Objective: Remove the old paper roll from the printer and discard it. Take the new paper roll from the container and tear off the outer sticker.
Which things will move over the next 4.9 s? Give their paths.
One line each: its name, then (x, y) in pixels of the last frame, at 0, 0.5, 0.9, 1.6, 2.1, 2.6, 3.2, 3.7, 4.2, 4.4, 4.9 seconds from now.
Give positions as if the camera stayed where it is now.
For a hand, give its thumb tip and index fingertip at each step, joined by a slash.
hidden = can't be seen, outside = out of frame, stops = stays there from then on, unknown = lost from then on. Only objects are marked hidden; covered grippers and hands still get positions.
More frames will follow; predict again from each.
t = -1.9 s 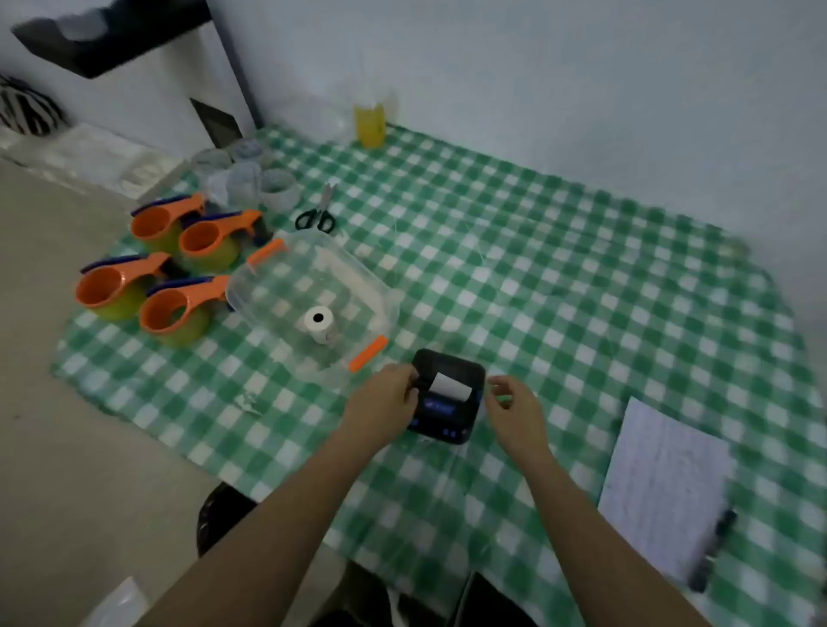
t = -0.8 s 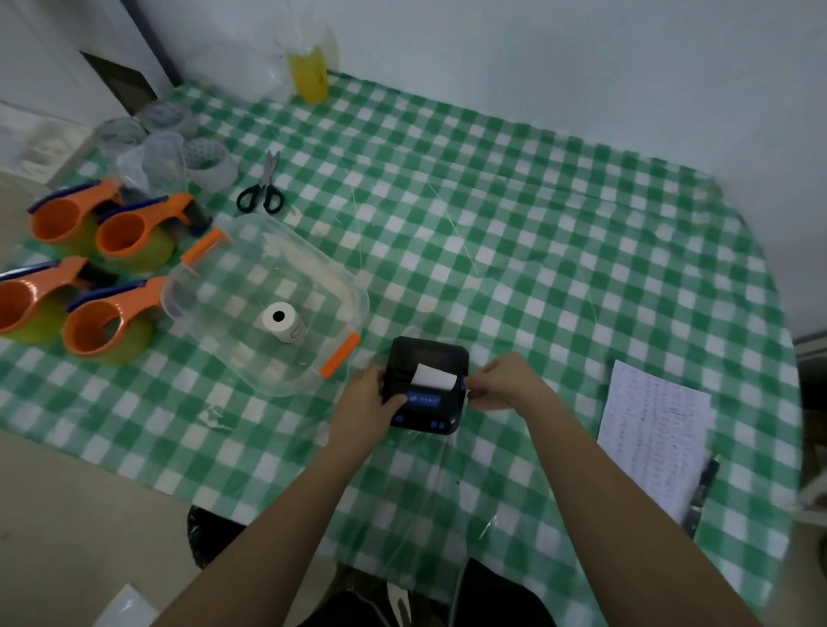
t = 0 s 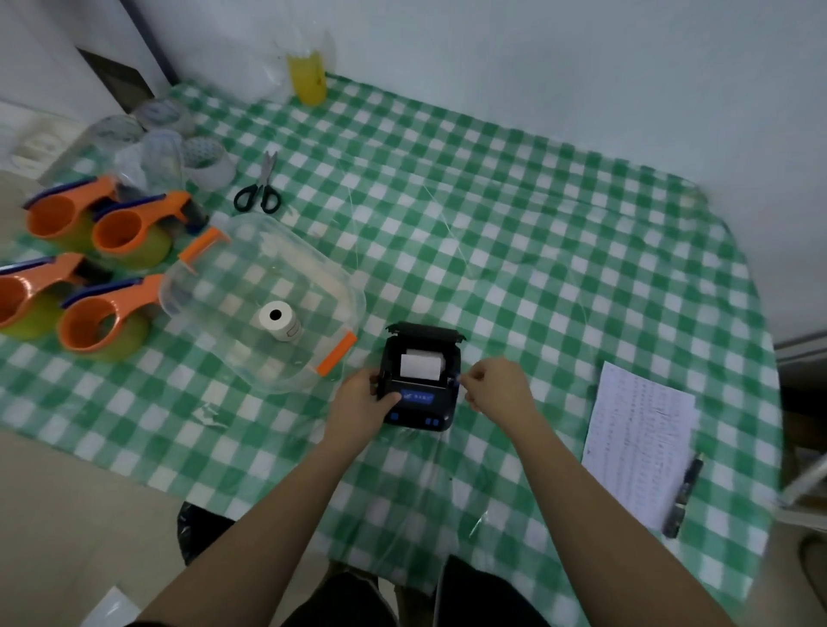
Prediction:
small used white paper roll: (421, 365) (415, 362) (322, 396) (90, 586) (132, 570) hidden hidden hidden hidden hidden hidden
full white paper roll: (280, 321) (280, 321) (280, 321) (280, 321) (280, 321) (280, 321) (271, 322) (197, 316) (285, 355) (328, 361) (359, 365)
red-bordered white sticker: hidden hidden hidden hidden hidden hidden hidden (205, 321) (302, 357) (345, 364) (375, 366)
left hand: (397, 390)/(384, 371) (393, 388)/(380, 368) (328, 415)/(316, 395) (69, 604)/(77, 607) (83, 585)/(93, 568) (28, 414)/(42, 401) (169, 320)/(182, 315) (223, 343)/(199, 281) (320, 378)/(306, 323) (360, 385)/(343, 321) (384, 383)/(362, 320)
right hand: (463, 374)/(469, 393) (428, 365)/(428, 367) (344, 387)/(336, 388) (100, 563)/(90, 571) (101, 535)/(96, 542) (102, 389)/(96, 386) (281, 332)/(262, 314) (190, 305)/(203, 302) (310, 353)/(311, 337) (348, 361)/(353, 354) (383, 360)/(385, 363)

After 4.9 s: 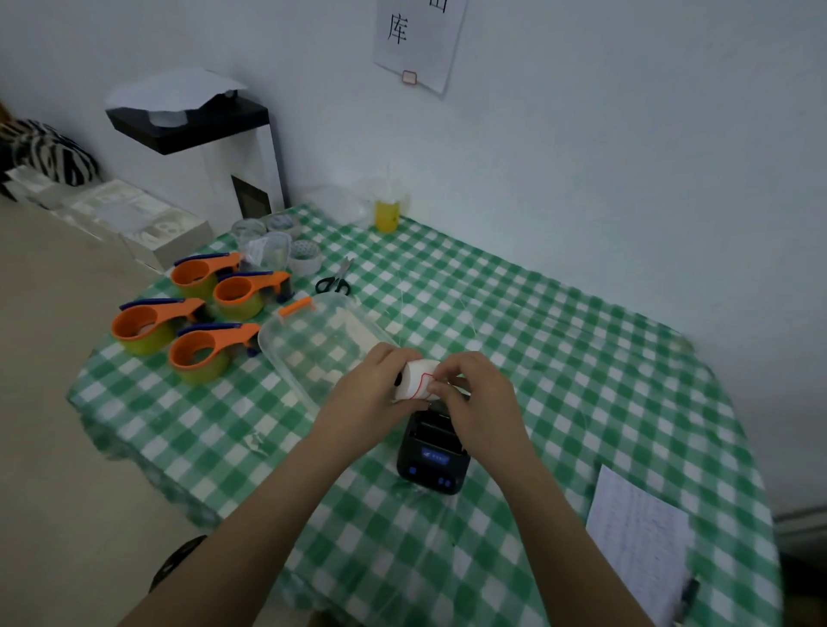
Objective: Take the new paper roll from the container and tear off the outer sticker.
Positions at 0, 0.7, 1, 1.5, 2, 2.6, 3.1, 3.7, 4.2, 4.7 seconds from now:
full white paper roll: (417, 380) (413, 363) (410, 361) (409, 354) (408, 348) (422, 352) (438, 353) (442, 351) (445, 344) (443, 342)
red-bordered white sticker: (426, 385) (422, 368) (419, 365) (418, 359) (418, 353) (432, 358) (451, 359) (455, 357) (455, 351) (452, 350)
left hand: (431, 397)/(423, 354) (427, 382)/(420, 339) (424, 380)/(418, 336) (425, 373)/(417, 332) (426, 367)/(415, 324) (435, 371)/(429, 328) (452, 371)/(449, 326) (457, 368)/(452, 323) (455, 365)/(450, 317) (449, 363)/(446, 314)
right hand: (432, 382)/(434, 382) (429, 367)/(428, 364) (427, 364)/(425, 363) (427, 358)/(426, 356) (427, 351)/(427, 345) (440, 350)/(439, 353) (452, 356)/(463, 357) (454, 352)/(468, 355) (468, 347)/(463, 343) (459, 345)/(458, 346)

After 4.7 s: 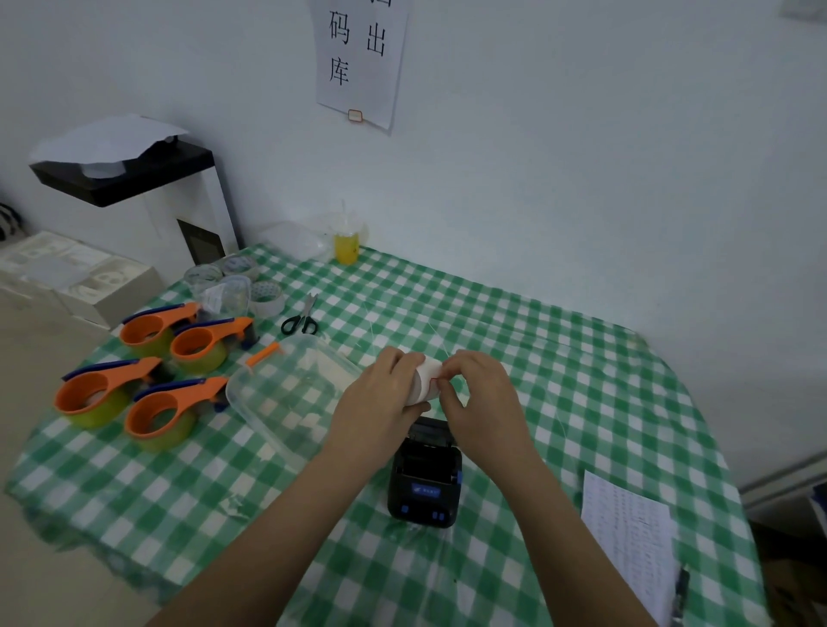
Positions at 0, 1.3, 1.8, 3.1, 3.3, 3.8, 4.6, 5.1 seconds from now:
full white paper roll: (424, 380) (430, 385) (430, 383) (432, 379) (427, 384) (425, 386) (436, 398) (437, 395)
left hand: (432, 400)/(423, 352) (441, 405)/(431, 358) (444, 402)/(431, 357) (443, 399)/(431, 349) (445, 401)/(430, 352) (451, 406)/(428, 369) (454, 403)/(443, 389) (450, 394)/(445, 385)
right hand: (439, 381)/(439, 383) (438, 388)/(443, 384) (438, 387)/(444, 384) (448, 378)/(444, 377) (448, 381)/(443, 383) (448, 377)/(438, 380) (446, 376)/(444, 378) (455, 373)/(449, 371)

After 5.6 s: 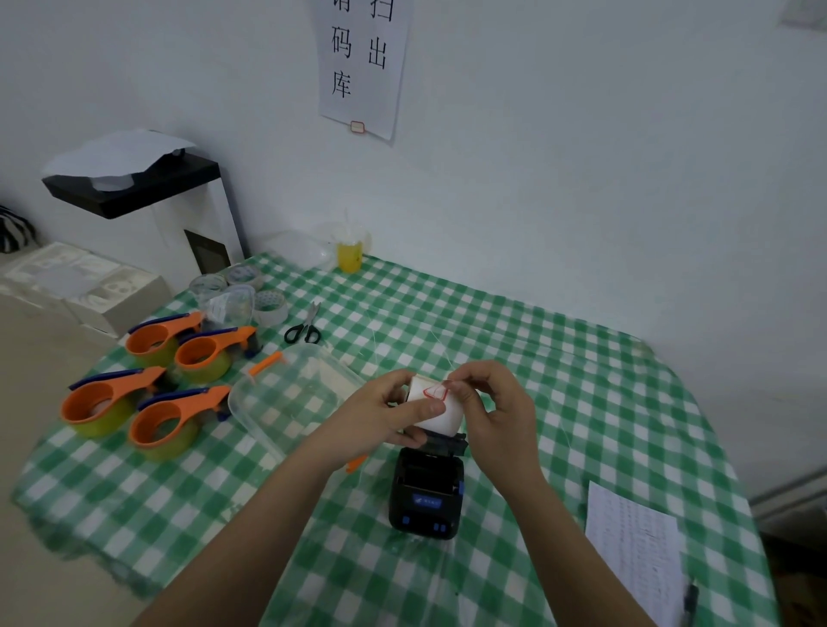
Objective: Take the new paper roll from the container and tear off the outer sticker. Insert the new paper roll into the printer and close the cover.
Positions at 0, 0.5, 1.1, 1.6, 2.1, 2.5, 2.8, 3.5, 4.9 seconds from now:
full white paper roll: (434, 405) (403, 387) (415, 421) (434, 455) (432, 470) (432, 461) (433, 472) stops
red-bordered white sticker: (437, 393) (454, 357) (380, 444) (360, 452) (367, 466) (368, 447) (372, 448) (384, 504) (399, 476)
left hand: (444, 404)/(439, 396) (425, 393)/(397, 392) (413, 426)/(402, 420) (442, 461)/(439, 430) (430, 459)/(431, 450) (431, 443)/(430, 444) (440, 447)/(442, 466) (411, 487)/(405, 462) (409, 448)/(424, 417)
right hand: (459, 382)/(451, 380) (465, 351)/(463, 353) (382, 432)/(409, 354) (435, 471)/(438, 439) (442, 465)/(439, 447) (450, 483)/(443, 457) (444, 480)/(448, 476) (437, 483)/(435, 481) (438, 495)/(438, 491)

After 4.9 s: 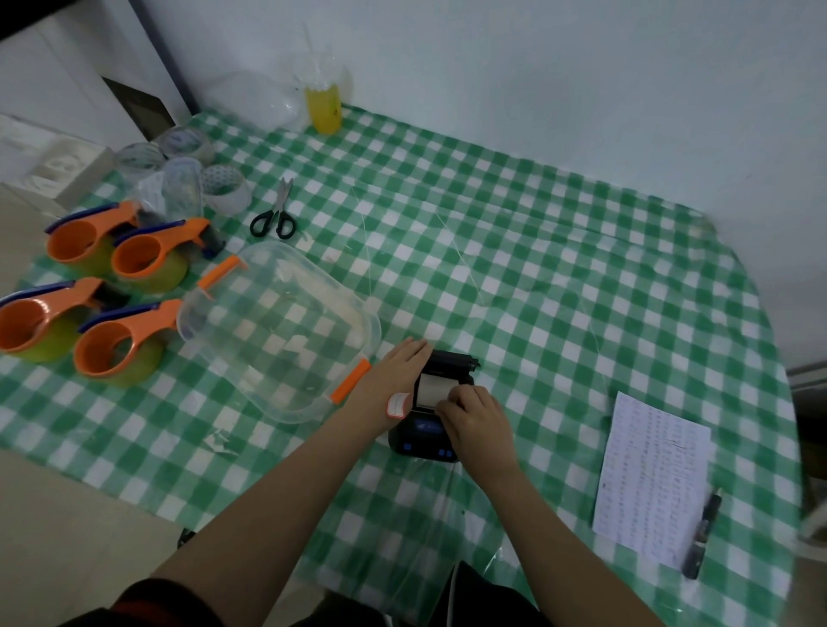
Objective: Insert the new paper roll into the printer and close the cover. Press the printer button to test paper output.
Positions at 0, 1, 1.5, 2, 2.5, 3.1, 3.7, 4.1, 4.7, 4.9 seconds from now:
full white paper roll: (435, 392) hidden hidden (435, 424) stops
red-bordered white sticker: (398, 405) (376, 445) (376, 445) (359, 448) (365, 455) stops
left hand: (409, 372)/(427, 334) (419, 432)/(419, 387) (416, 439)/(421, 385) (408, 442)/(398, 400) (413, 442)/(407, 406) stops
right hand: (444, 418)/(444, 415) (445, 420)/(447, 401) (452, 431)/(441, 395) (464, 434)/(470, 396) (460, 439)/(475, 406) (460, 439)/(469, 409) stops

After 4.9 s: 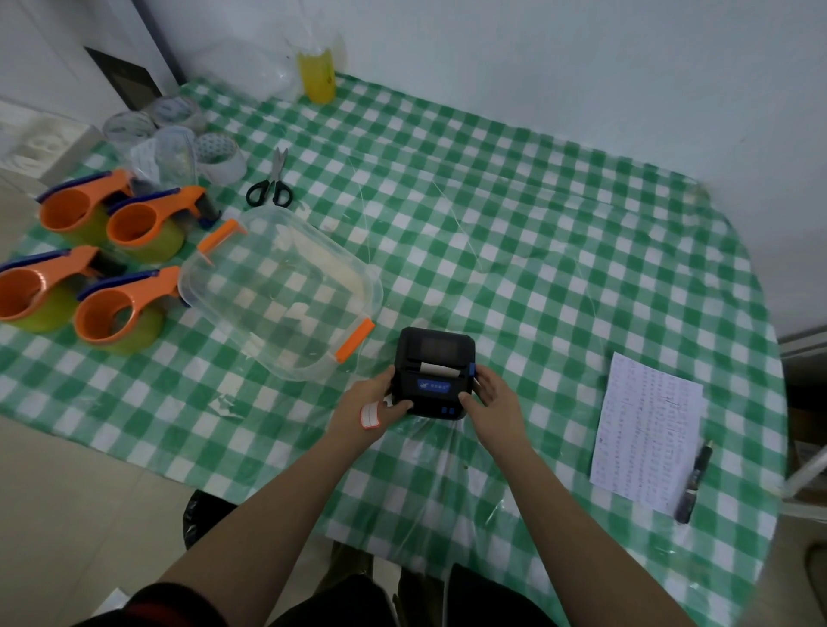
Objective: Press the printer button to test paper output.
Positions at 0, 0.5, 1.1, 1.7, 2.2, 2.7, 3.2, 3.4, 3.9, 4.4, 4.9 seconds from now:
red-bordered white sticker: (370, 414) (371, 415) (379, 416) (361, 397) (364, 404) stops
left hand: (413, 399)/(408, 369) (413, 400)/(407, 371) (413, 402)/(403, 376) (403, 396)/(407, 370) (395, 389)/(393, 372) stops
right hand: (463, 397)/(469, 368) (461, 397)/(470, 368) (463, 399)/(468, 368) (461, 408)/(473, 379) stops

